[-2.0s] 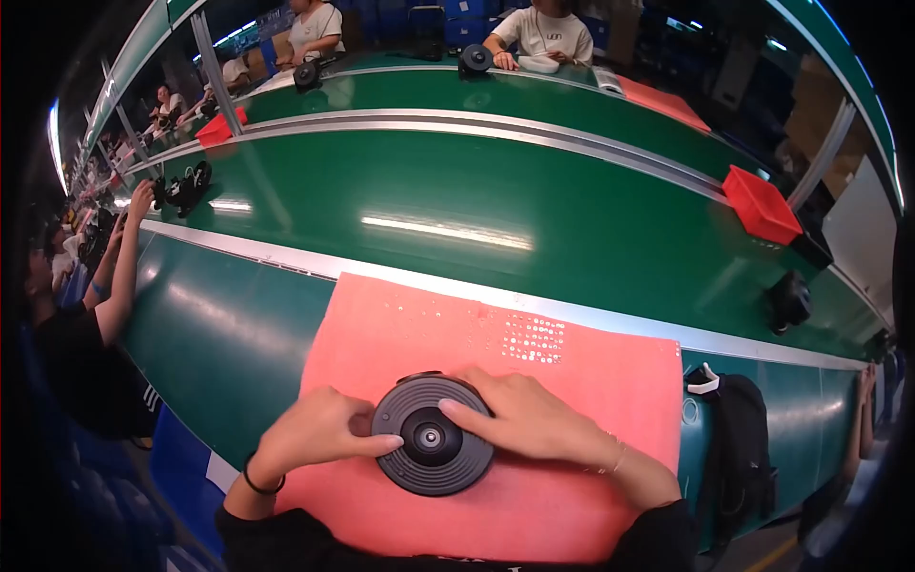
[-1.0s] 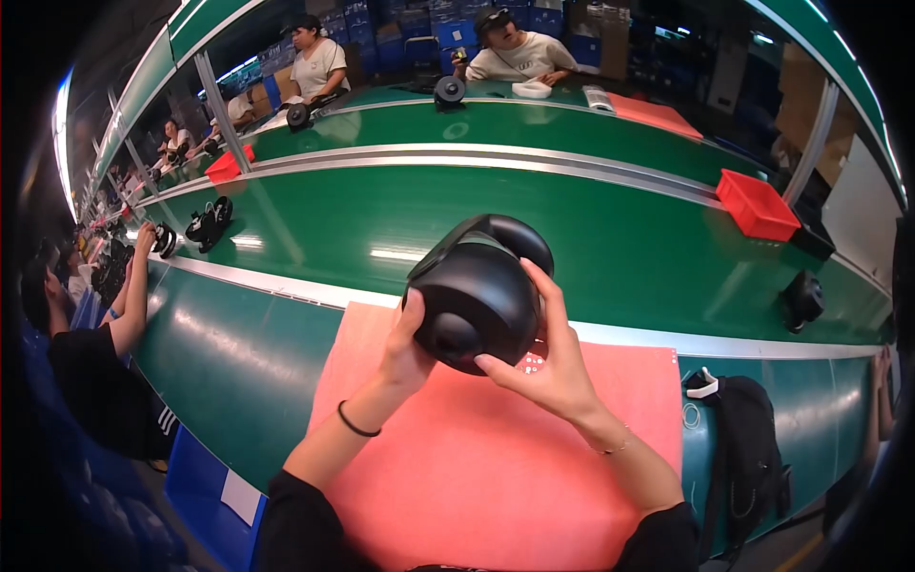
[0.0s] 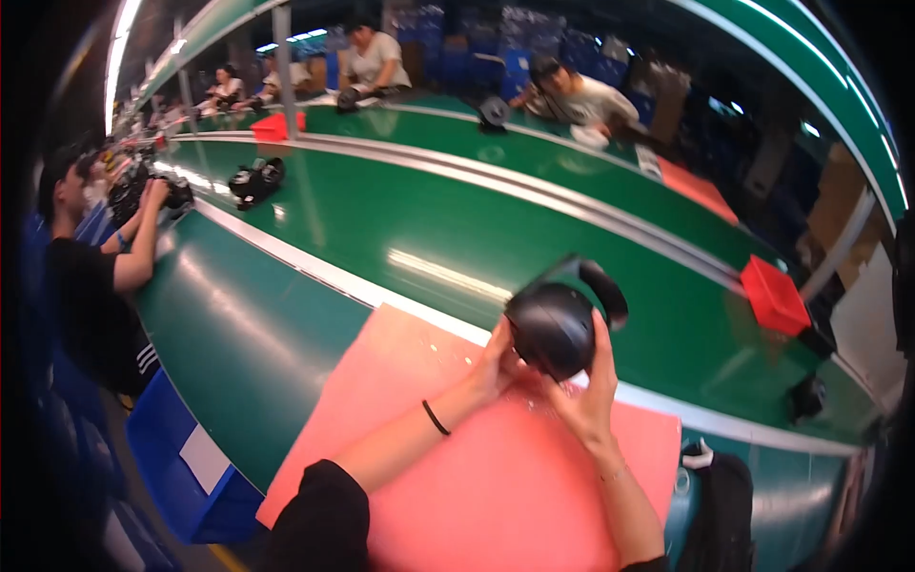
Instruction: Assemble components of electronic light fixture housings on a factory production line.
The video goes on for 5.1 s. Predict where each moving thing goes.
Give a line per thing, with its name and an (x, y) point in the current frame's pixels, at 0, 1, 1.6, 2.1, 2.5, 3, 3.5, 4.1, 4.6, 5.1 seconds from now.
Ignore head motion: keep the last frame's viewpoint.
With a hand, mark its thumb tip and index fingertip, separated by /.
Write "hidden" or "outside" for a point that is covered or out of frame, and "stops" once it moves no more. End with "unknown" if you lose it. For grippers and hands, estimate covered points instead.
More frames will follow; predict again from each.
black round light housing with bracket: (558, 325) (784, 376) stops
left hand: (500, 318)/(531, 313) (554, 359)/(567, 371) stops
right hand: (548, 374)/(598, 313) (598, 362)/(587, 376) (518, 408)/(534, 395) stops

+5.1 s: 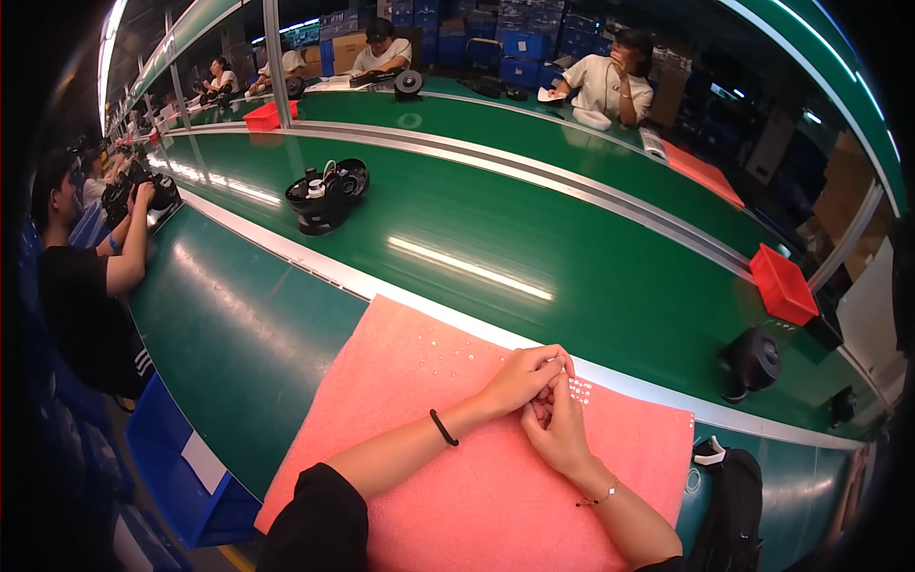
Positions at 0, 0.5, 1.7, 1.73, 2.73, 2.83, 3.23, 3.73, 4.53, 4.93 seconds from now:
black round light housing with bracket: (327, 196) (327, 196) (327, 196) (327, 196) (390, 207) (384, 206) (407, 204) (536, 261) (398, 274) (445, 396)
left hand: (563, 358)/(569, 373) (563, 357)/(569, 372) (561, 358)/(568, 374) (561, 358)/(568, 374) (369, 220)/(369, 234) (369, 218)/(370, 232) (370, 210)/(377, 219) (438, 210)/(443, 218) (423, 199)/(439, 211) (504, 372)/(509, 380)
right hand: (527, 405)/(542, 391) (529, 402)/(541, 390) (530, 403)/(538, 389) (530, 403)/(538, 389) (485, 419)/(491, 420) (479, 416)/(486, 417) (477, 411)/(480, 407) (551, 386)/(522, 353) (580, 424)/(571, 431) (559, 470)/(567, 423)

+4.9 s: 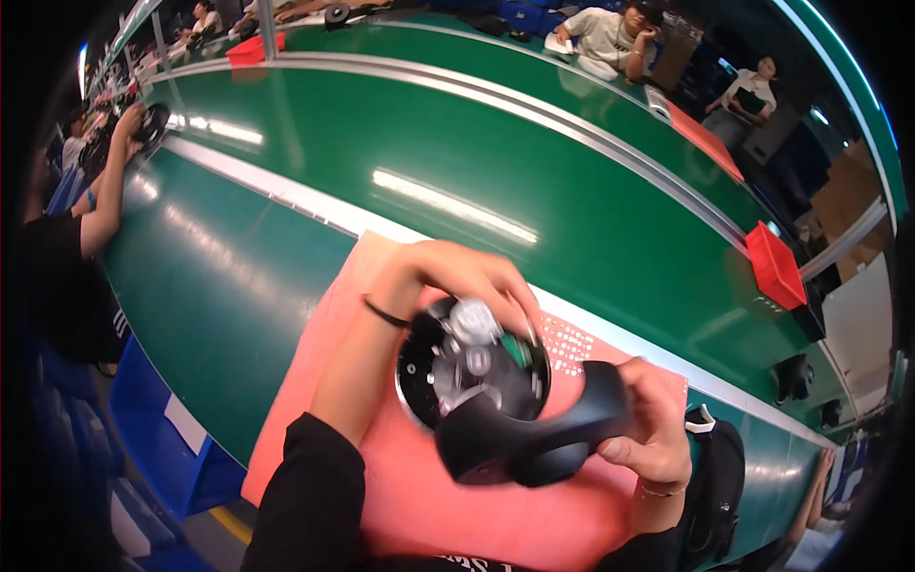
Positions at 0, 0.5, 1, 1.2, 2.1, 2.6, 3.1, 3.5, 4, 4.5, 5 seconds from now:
black round light housing with bracket: (500, 398) (504, 461) (498, 463) (492, 472) (493, 458) (478, 458) (483, 458) (473, 448) (555, 392) (597, 288) (614, 259)
left hand: (517, 338)/(518, 343) (428, 383)/(425, 374) (418, 486)/(408, 418) (418, 509)/(420, 460) (440, 461)/(379, 433) (431, 452)/(376, 427) (433, 453)/(380, 421) (436, 445)/(415, 413) (511, 451)/(517, 331) (502, 265)/(534, 222) (554, 208)/(575, 207)
right hand: (590, 452)/(596, 400) (543, 463)/(535, 410) (527, 469)/(525, 423) (527, 479)/(519, 433) (527, 406)/(545, 423) (520, 403)/(546, 425) (477, 494)/(462, 450) (500, 415)/(499, 388) (533, 424)/(577, 332) (570, 380)/(673, 263) (626, 305)/(655, 244)

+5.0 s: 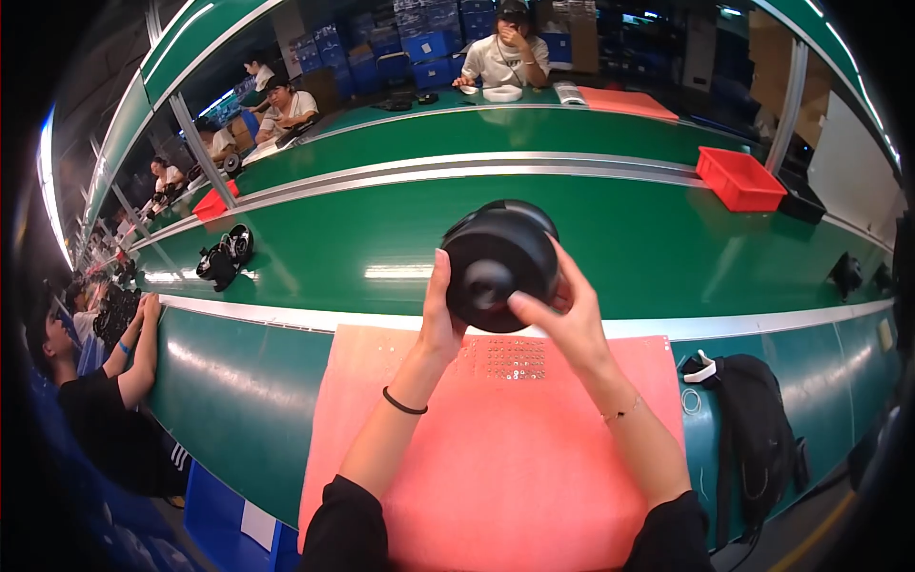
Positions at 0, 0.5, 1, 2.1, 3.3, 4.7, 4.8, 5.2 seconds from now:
black round light housing with bracket: (497, 267) (554, 255) (729, 275) stops
left hand: (428, 254)/(469, 242) (521, 336)/(531, 341) (529, 364)/(530, 360) (572, 430)/(549, 386) stops
right hand: (514, 298)/(540, 236) (595, 256)/(610, 267) (520, 329)/(526, 337) (521, 340)/(515, 342) (520, 341)/(515, 344) unknown

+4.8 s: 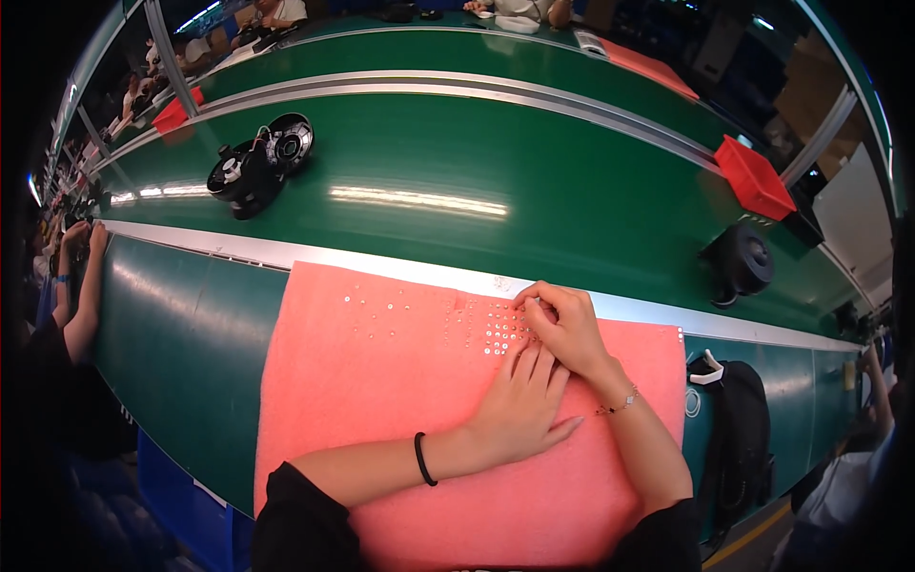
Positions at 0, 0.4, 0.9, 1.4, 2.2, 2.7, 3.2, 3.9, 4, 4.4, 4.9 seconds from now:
black round light housing with bracket: (259, 167) (259, 167) (259, 167) (259, 167) (259, 167) (306, 157) (326, 196) (334, 466) (365, 464) (328, 492) (333, 496)
left hand: (577, 416)/(561, 360) (577, 416)/(562, 360) (580, 413)/(566, 359) (572, 441)/(553, 383) (424, 259)/(430, 238) (273, 173)/(278, 181) (259, 142)/(269, 151) (401, 391)/(429, 390) (430, 407)/(438, 402) (286, 440)/(294, 427) (312, 528)/(295, 447)

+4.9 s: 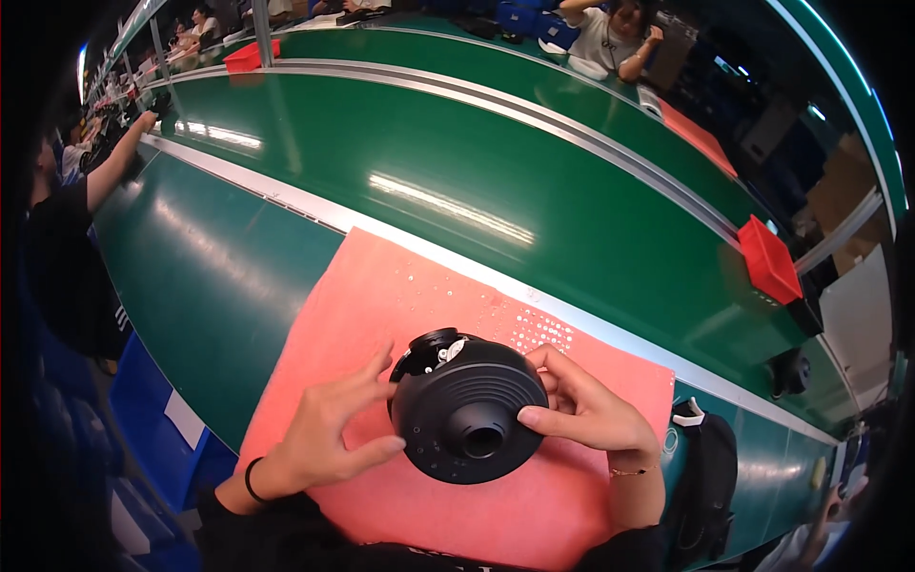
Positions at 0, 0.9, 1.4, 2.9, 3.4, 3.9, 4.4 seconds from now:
black round light housing with bracket: (467, 408) (462, 401) (454, 399) (457, 395) (508, 335) (580, 249) (601, 237)
left hand: (408, 448)/(400, 381) (424, 417)/(370, 398) (419, 417)/(365, 400) (436, 422)/(435, 338) (488, 388)/(479, 277) (497, 213)/(540, 221) (531, 189)/(564, 202)
right hand: (518, 417)/(510, 380) (508, 355)/(529, 382) (501, 347)/(525, 376) (484, 379)/(488, 330) (527, 353)/(549, 274) (557, 299)/(608, 242) (581, 272)/(621, 232)

